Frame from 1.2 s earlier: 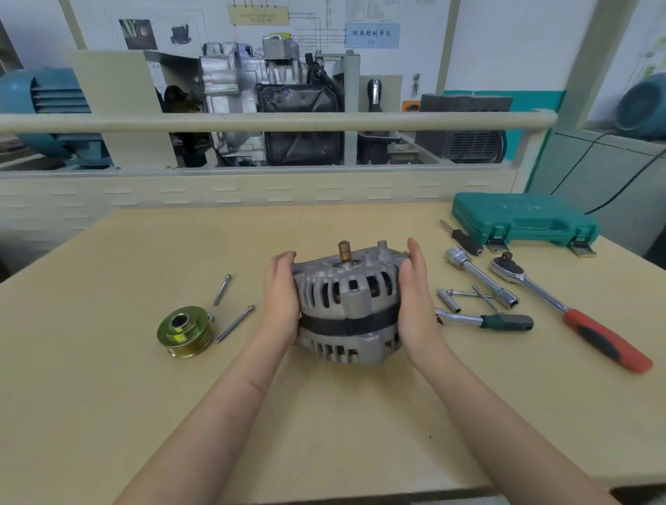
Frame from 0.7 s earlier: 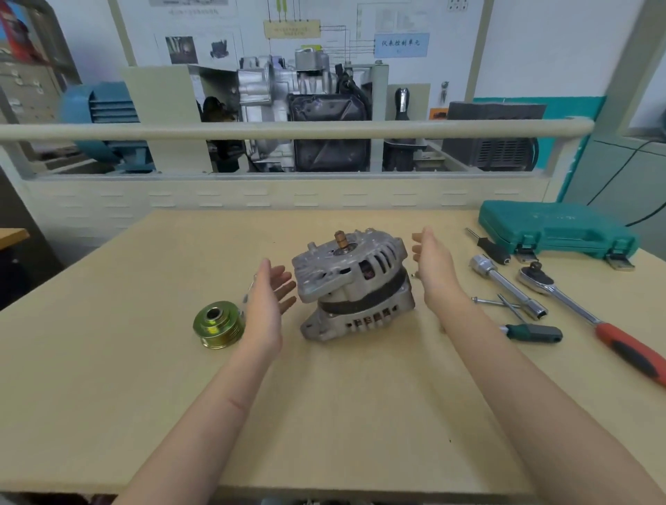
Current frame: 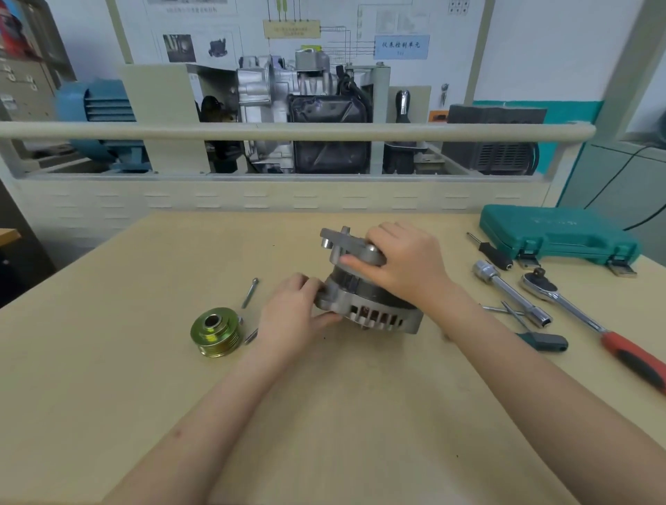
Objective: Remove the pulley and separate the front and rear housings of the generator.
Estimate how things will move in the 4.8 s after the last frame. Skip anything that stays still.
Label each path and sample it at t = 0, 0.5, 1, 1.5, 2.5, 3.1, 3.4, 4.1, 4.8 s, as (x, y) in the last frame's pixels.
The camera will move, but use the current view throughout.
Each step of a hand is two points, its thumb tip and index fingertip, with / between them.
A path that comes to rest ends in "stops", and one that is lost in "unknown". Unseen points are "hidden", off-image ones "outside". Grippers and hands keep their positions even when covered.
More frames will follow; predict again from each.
silver generator housing with rotor: (359, 253) (365, 232) (356, 234) (368, 230) (383, 260) (387, 267) (402, 227) (379, 211) (356, 249)
gray generator end housing: (369, 311) (386, 297) (383, 297) (382, 294) (370, 328) (365, 351) (368, 362) stops
copper-wound stator ring: (366, 288) (377, 254) (382, 251) (384, 240) (377, 299) (377, 317) stops
left hand: (344, 312)/(323, 285) (377, 283)/(341, 278) (382, 237)/(348, 253) (374, 226)/(345, 248) (320, 228)/(343, 232) (340, 237)/(353, 250) (341, 187)/(365, 199) (317, 167)/(350, 191) (333, 218)/(330, 267)
right hand: (339, 253)/(369, 249) (351, 200)/(385, 217) (312, 226)/(328, 226) (333, 211)/(353, 217) (414, 253)/(410, 259) (447, 245)/(421, 248) (482, 214)/(447, 220) (395, 172)/(414, 179) (363, 212)/(360, 237)

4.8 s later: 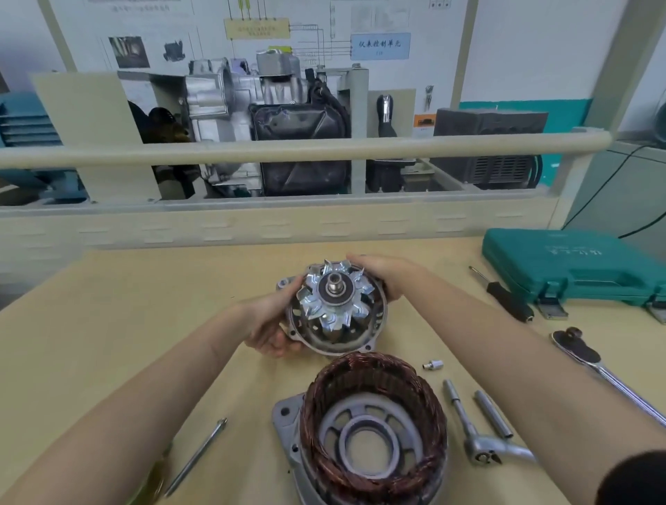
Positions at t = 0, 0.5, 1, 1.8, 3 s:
gray generator end housing: (362, 446) (362, 446) (353, 502) (357, 475) (386, 487)
copper-wound stator ring: (373, 427) (373, 427) (364, 403) (360, 400) (249, 356)
left hand: (304, 270)/(302, 335) (314, 286)/(307, 313) (346, 434)/(348, 381) outside/(342, 400) (271, 461)/(226, 408)
right hand: (343, 254)/(341, 285) (379, 253)/(383, 269) outside/(345, 456) (333, 377)/(384, 430) (200, 347)/(240, 370)

